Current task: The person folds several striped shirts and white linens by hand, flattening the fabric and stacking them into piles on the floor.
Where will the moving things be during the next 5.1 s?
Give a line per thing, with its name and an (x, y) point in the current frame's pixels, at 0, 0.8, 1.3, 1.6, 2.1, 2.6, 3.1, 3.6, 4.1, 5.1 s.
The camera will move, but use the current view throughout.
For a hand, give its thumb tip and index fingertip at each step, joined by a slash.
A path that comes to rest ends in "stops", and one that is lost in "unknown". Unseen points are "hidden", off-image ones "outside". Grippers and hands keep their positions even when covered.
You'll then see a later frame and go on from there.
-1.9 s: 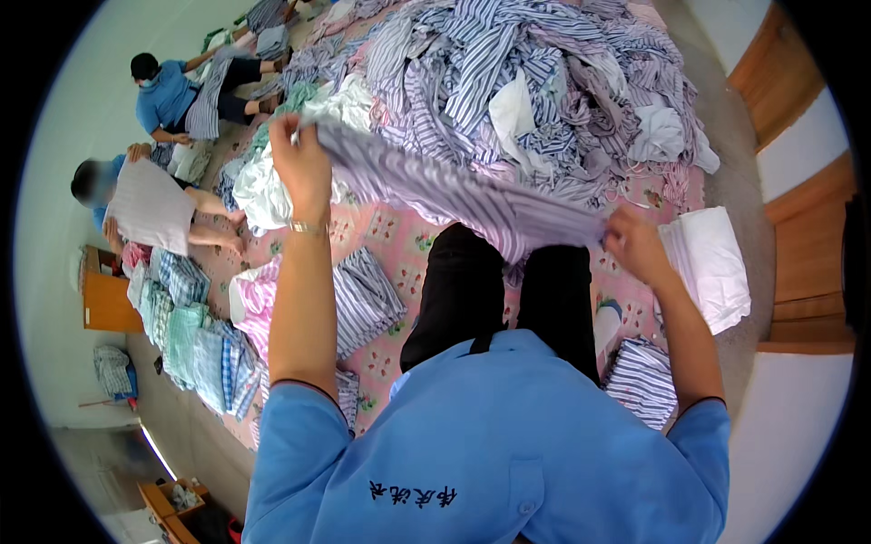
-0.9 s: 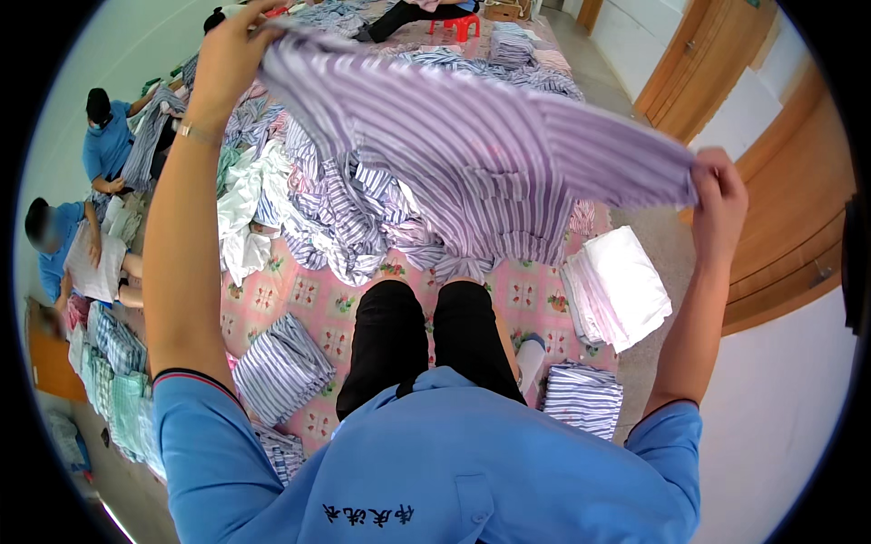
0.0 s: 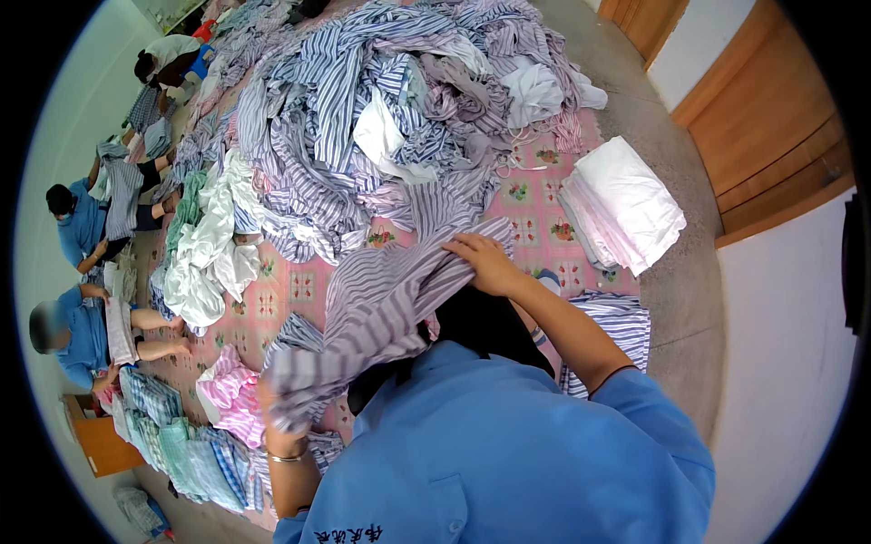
purple shirt with thin white stripes: (384, 299) (393, 314) (400, 293) (404, 297) (382, 309) (367, 318) (394, 309) (402, 302) (398, 304) (394, 284)
left hand: (300, 384)/(287, 369) (226, 436)/(223, 413) (209, 440)/(199, 413) (197, 431)/(187, 405) (211, 433)/(197, 408) (216, 464)/(195, 443) (203, 441)/(191, 413) (200, 429)/(191, 408) (201, 421)/(192, 399) (179, 401)/(174, 379)
right hand: (464, 283)/(450, 247) (497, 232)/(495, 240) (572, 142)/(569, 143) (526, 167)/(524, 173) (465, 217)/(479, 211) (432, 190)/(432, 189) (535, 287)/(541, 272) (513, 208)/(512, 211) (499, 229)/(503, 233) (543, 255)/(539, 254)

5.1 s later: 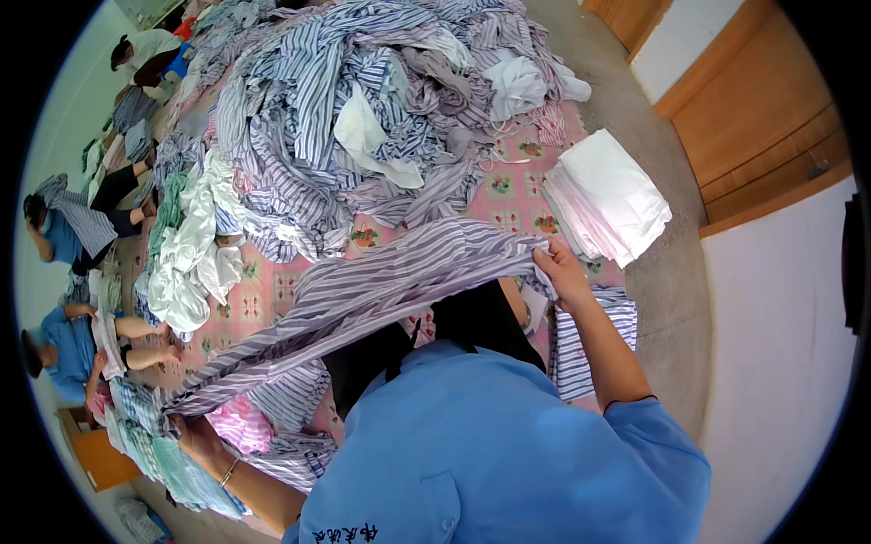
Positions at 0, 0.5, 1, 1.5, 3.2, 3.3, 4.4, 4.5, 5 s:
purple shirt with thin white stripes: (381, 288) (328, 300) (325, 284) (385, 296) (379, 297) (375, 299) (394, 288) (387, 289) (355, 296)
left hand: (170, 416)/(164, 393) (170, 377)/(155, 361) (186, 401)/(174, 391) (195, 424)/(197, 413) (193, 403)/(187, 388) (194, 405)/(190, 391) (187, 405)/(186, 394) (188, 394)/(189, 384) (212, 405)/(205, 395)
right hand: (531, 255)/(526, 253) (550, 169)/(541, 170) (560, 199)/(548, 201) (541, 251)/(535, 255) (538, 240)/(531, 238) (534, 241)/(526, 243) (532, 255)/(531, 255) (521, 229)/(524, 229) (425, 211)/(444, 207)

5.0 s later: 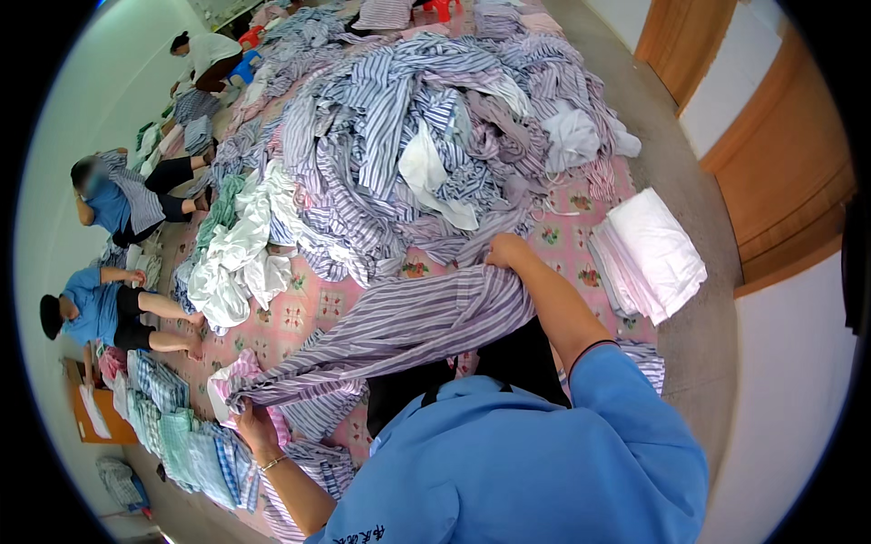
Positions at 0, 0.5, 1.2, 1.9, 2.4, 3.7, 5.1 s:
purple shirt with thin white stripes: (401, 324) (402, 244) (436, 342) (444, 327) (443, 343) (393, 351) (510, 318)
left hand: (243, 399)/(238, 389) (199, 356)/(194, 341) (274, 451)/(265, 435) (335, 357)/(345, 354) (342, 408)/(337, 401) (263, 393)/(266, 377) (457, 329)/(453, 314)
right hand: (478, 254)/(495, 252) (612, 157)/(608, 162) (616, 321)/(624, 328) (619, 323)/(630, 326) (600, 350)/(606, 338) (377, 420)/(358, 387) (549, 362)/(549, 357)

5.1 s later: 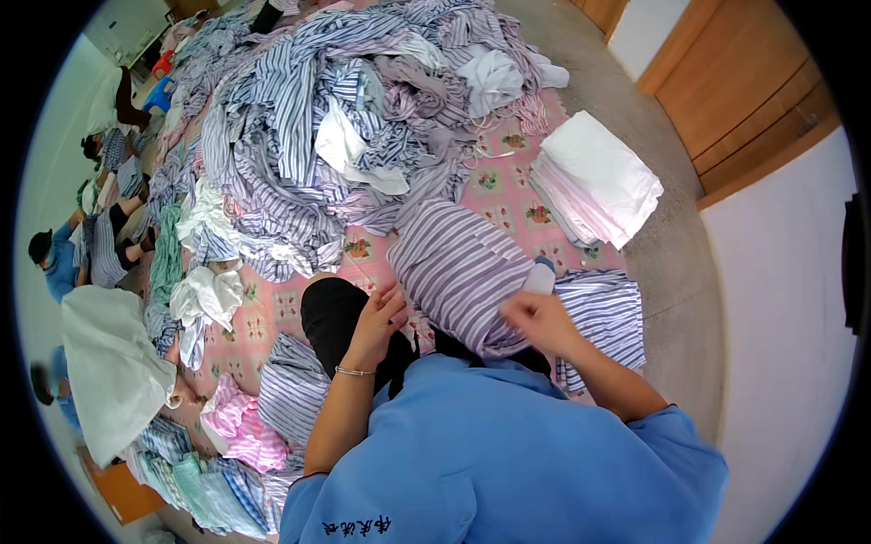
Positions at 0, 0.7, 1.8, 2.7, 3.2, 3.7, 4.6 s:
purple shirt with thin white stripes: (460, 272) (463, 281) (290, 415) (310, 542) stops
blue-gray and white striped shirt: hidden hidden hidden hidden hidden (279, 221) (266, 191)
left hand: (402, 295)/(397, 281) (421, 261)/(426, 257) (269, 503)/(258, 490) outside (280, 453)/(268, 463) (349, 364)/(331, 364) (322, 216)/(321, 213)
right hand: (509, 310)/(508, 306) (538, 292)/(543, 275) (412, 274)/(407, 267) (379, 312)/(370, 306) (397, 220)/(379, 207) (455, 207)/(451, 190) (450, 225)/(449, 216)

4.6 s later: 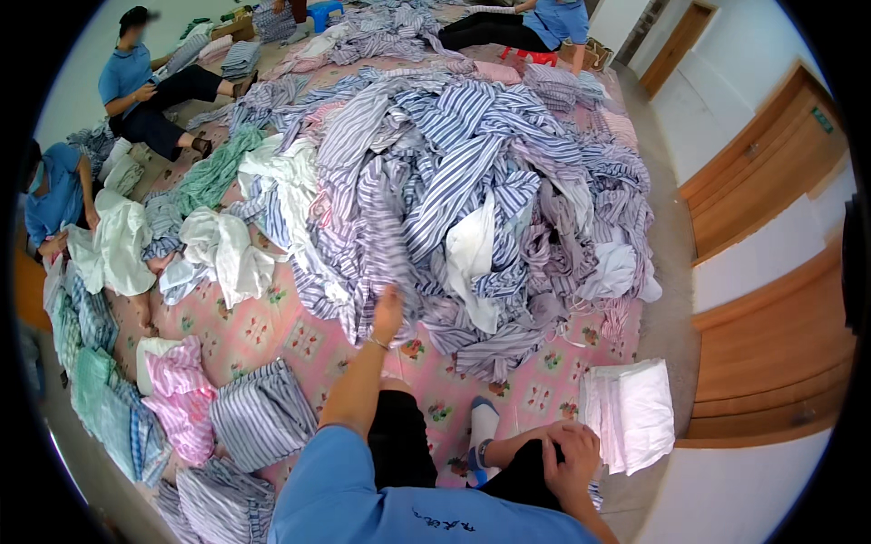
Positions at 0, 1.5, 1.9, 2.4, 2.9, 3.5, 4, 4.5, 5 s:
blue-gray and white striped shirt: (384, 238) outside (481, 520) (481, 502) (530, 519) outside (337, 524) (342, 527) (435, 501)
left hand: (411, 297)/(409, 290) (422, 461)/(418, 424) (467, 392)/(472, 389) (558, 425)/(543, 416) (499, 513)/(514, 503) (302, 536)/(321, 525) outside (255, 535)/(267, 532) (220, 408)/(215, 396)
right hand: (551, 442)/(557, 437) (505, 462)/(511, 441) (534, 411)/(540, 389) (466, 401)/(475, 367) (445, 426)/(442, 397) (497, 447)/(495, 422) (369, 372)/(368, 372) (392, 353)/(387, 350) (658, 294)/(649, 290)

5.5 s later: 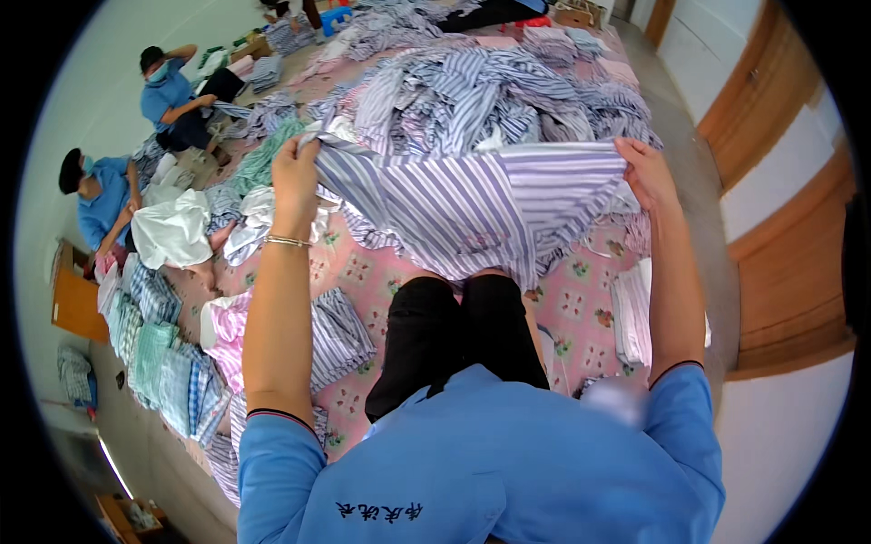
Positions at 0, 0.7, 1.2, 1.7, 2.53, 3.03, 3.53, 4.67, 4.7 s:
blue-gray and white striped shirt: (470, 207) (466, 325) (471, 313) (394, 280) (451, 324) stops
left hand: (312, 144)/(316, 138) (402, 380)/(391, 344) (425, 367)/(427, 346) (206, 293)/(206, 277) (209, 356)/(217, 345) (226, 355)/(235, 347) (223, 350)/(230, 341) (231, 342)/(243, 337) (231, 340)/(242, 335)
right hand: (621, 144)/(612, 144) (558, 383)/(557, 376) (529, 331)/(536, 292) (549, 291)/(545, 273) (570, 270)/(566, 277) (554, 269)/(555, 272) (558, 356)/(556, 350) (557, 326)/(550, 324) (557, 323)/(550, 320)

